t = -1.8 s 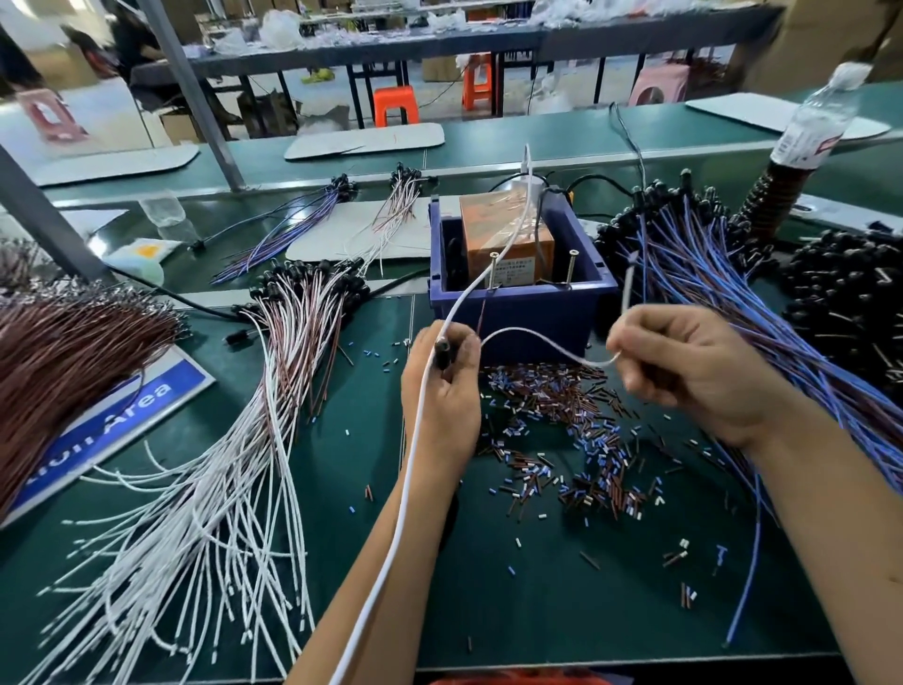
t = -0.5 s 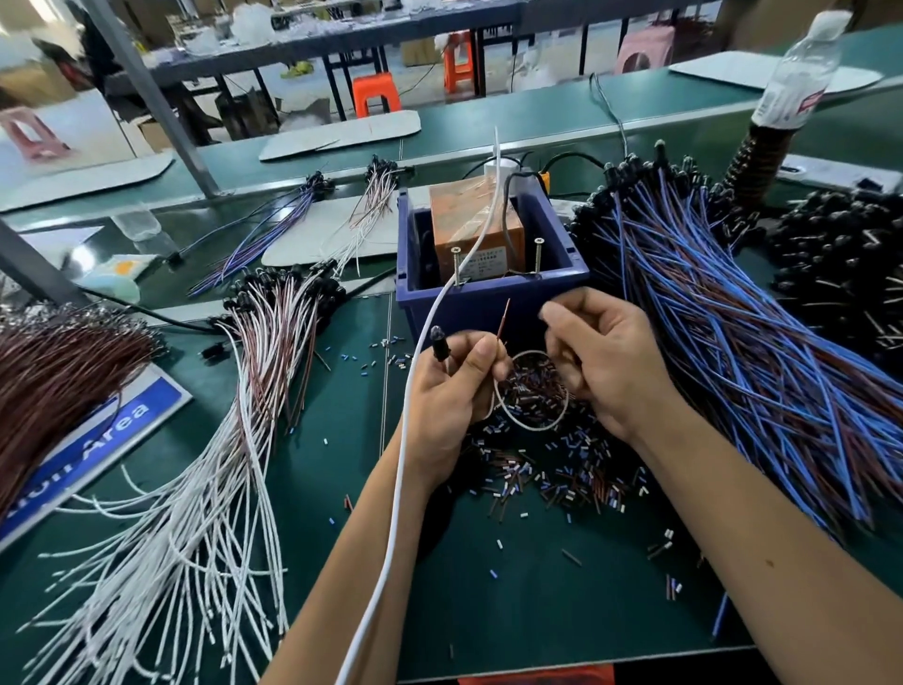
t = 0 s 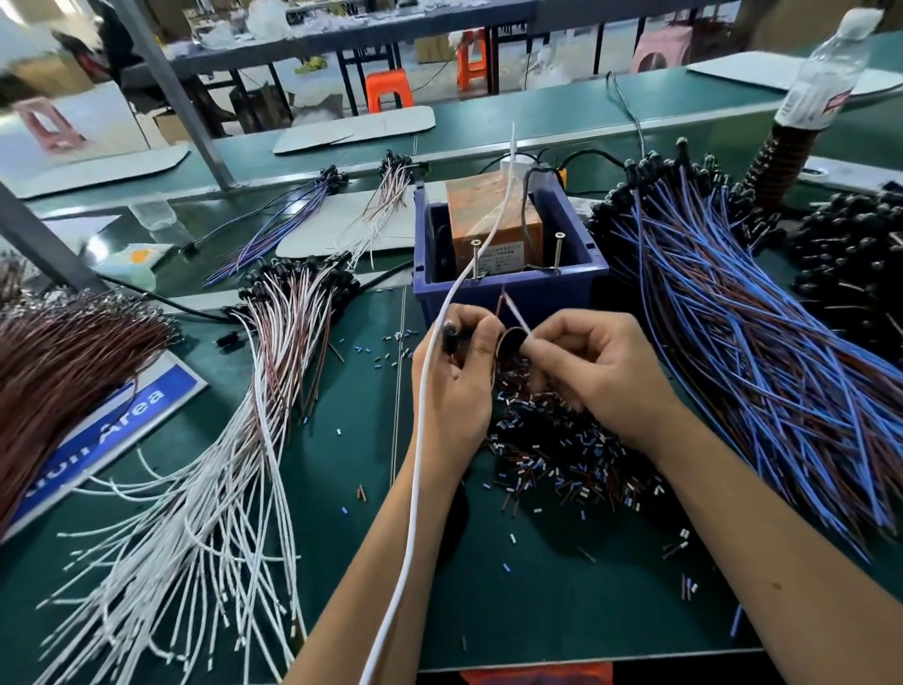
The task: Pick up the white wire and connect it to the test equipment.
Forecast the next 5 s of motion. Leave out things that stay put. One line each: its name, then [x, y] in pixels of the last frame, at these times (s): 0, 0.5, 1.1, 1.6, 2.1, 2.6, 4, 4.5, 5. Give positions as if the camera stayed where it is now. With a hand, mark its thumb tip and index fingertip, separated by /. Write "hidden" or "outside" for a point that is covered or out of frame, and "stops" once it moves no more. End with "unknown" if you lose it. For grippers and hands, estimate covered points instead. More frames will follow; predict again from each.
white and brown wire with small lamp: [505, 335] [503, 331] [507, 335] [671, 341] outside outside hidden hidden hidden
left hand: [484, 319]/[493, 332] [457, 301]/[471, 317] [467, 301]/[483, 316] [664, 267]/[671, 268] outside outside [414, 344]/[414, 358] [298, 314]/[291, 293] [302, 280]/[298, 281]
right hand: [527, 344]/[530, 359] [570, 302]/[565, 327] [572, 304]/[566, 327] [730, 258]/[708, 291] outside outside [420, 375]/[439, 394] [325, 365]/[334, 391] [327, 367]/[334, 397]

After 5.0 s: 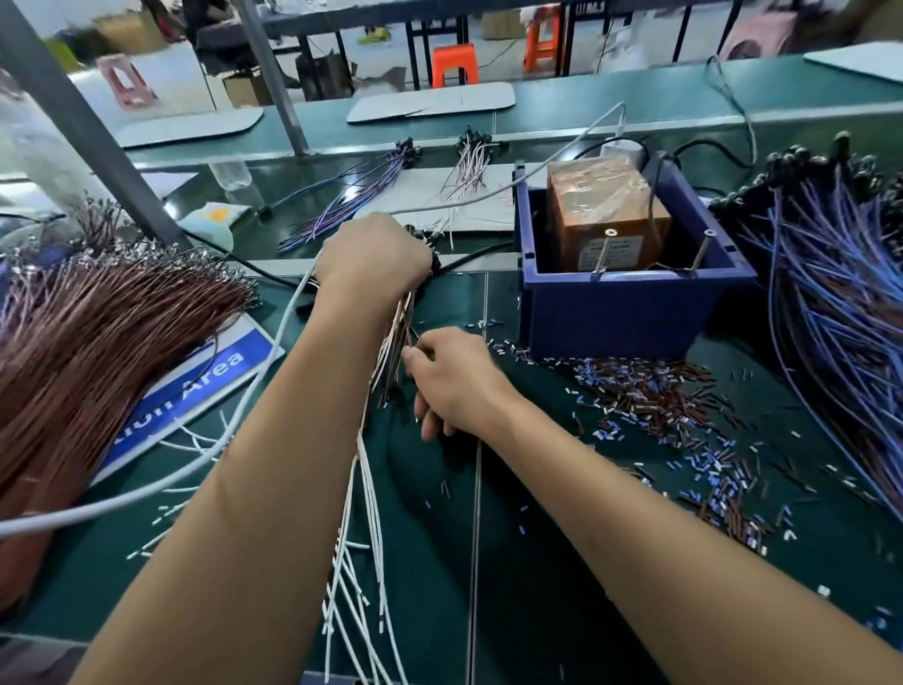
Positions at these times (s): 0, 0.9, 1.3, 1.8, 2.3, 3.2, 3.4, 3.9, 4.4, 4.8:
white and brown wire with small lamp: hidden [490, 377] [498, 320] [511, 216] [643, 377] [676, 372] [659, 358] [672, 344] [635, 305] [637, 412]
left hand: [395, 256]/[389, 257] [459, 291]/[477, 333] [464, 269]/[436, 333] [412, 132]/[426, 122] [637, 379]/[654, 343] [639, 368]/[627, 388] [623, 357]/[615, 380] [626, 346]/[628, 368] [572, 313]/[589, 330] [634, 342]/[634, 362]
right hand: [410, 350]/[415, 382] [454, 308]/[456, 343] [468, 334]/[455, 362] [577, 223]/[561, 244] [655, 352]/[677, 367] [679, 343]/[685, 349] [682, 350]/[701, 355] [878, 285]/[822, 304] [718, 309]/[690, 370] [624, 376]/[661, 450]

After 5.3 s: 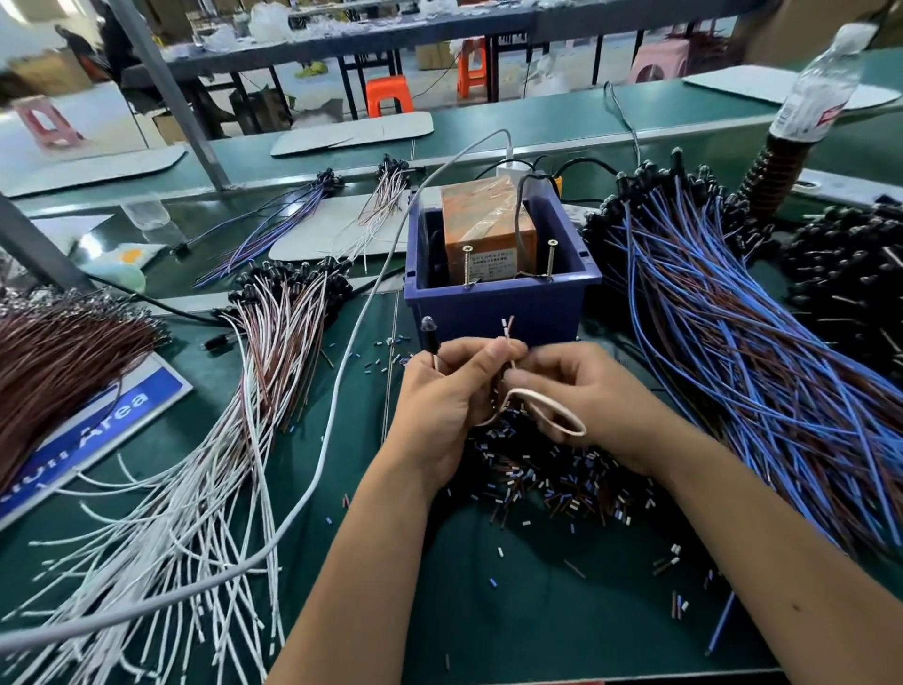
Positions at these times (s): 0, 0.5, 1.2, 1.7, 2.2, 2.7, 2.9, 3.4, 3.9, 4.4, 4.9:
white and brown wire with small lamp: [522, 394] [522, 396] [525, 371] [498, 341] [513, 321] [510, 324] [510, 318] [861, 277] outside outside hidden
left hand: [508, 351]/[523, 360] [512, 354]/[534, 380] [499, 332]/[507, 340] [446, 302]/[449, 307] [452, 295]/[469, 302] [451, 290]/[464, 295] [432, 281]/[448, 285] [777, 241]/[790, 253] outside outside outside
right hand: [502, 369]/[507, 397] [532, 343]/[526, 346] [509, 345]/[508, 389] [565, 312]/[562, 355] [555, 320]/[563, 368] [553, 321]/[562, 366] [558, 318]/[565, 365] [877, 288]/[889, 342] outside outside outside

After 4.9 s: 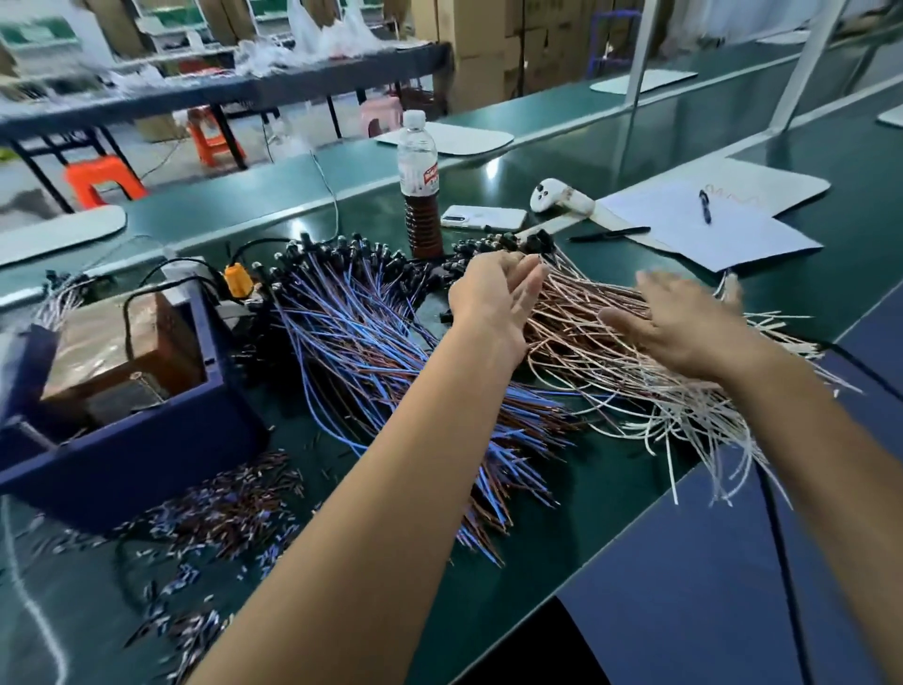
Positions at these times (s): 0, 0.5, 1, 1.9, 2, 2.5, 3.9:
white and brown wire with small lamp: hidden hidden hidden outside outside [29, 530] [171, 512]
left hand: [521, 270]/[530, 261] [141, 550]/[151, 563] outside outside outside outside [178, 514]/[161, 527]
right hand: [601, 306]/[642, 272] [202, 497]/[230, 502] outside outside outside [74, 491]/[61, 512] [184, 493]/[179, 496]

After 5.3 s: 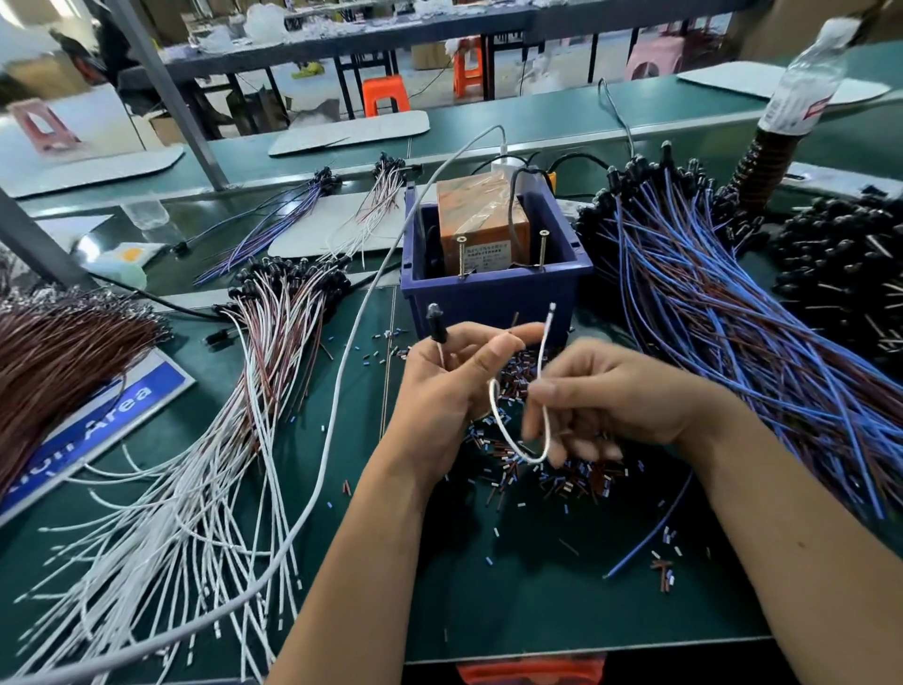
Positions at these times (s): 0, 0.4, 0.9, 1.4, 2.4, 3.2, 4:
white and brown wire with small lamp: [505, 428] [519, 407] [503, 410] [524, 401] [508, 379] [509, 381] outside
left hand: [516, 340]/[515, 351] [516, 338]/[526, 350] [513, 340]/[521, 348] [512, 346]/[526, 358] [457, 283]/[473, 302] [459, 278]/[471, 298] outside
right hand: [526, 388]/[525, 429] [526, 352]/[521, 362] [530, 327]/[517, 332] [545, 308]/[547, 314] [559, 302]/[550, 344] [571, 307]/[564, 346] outside

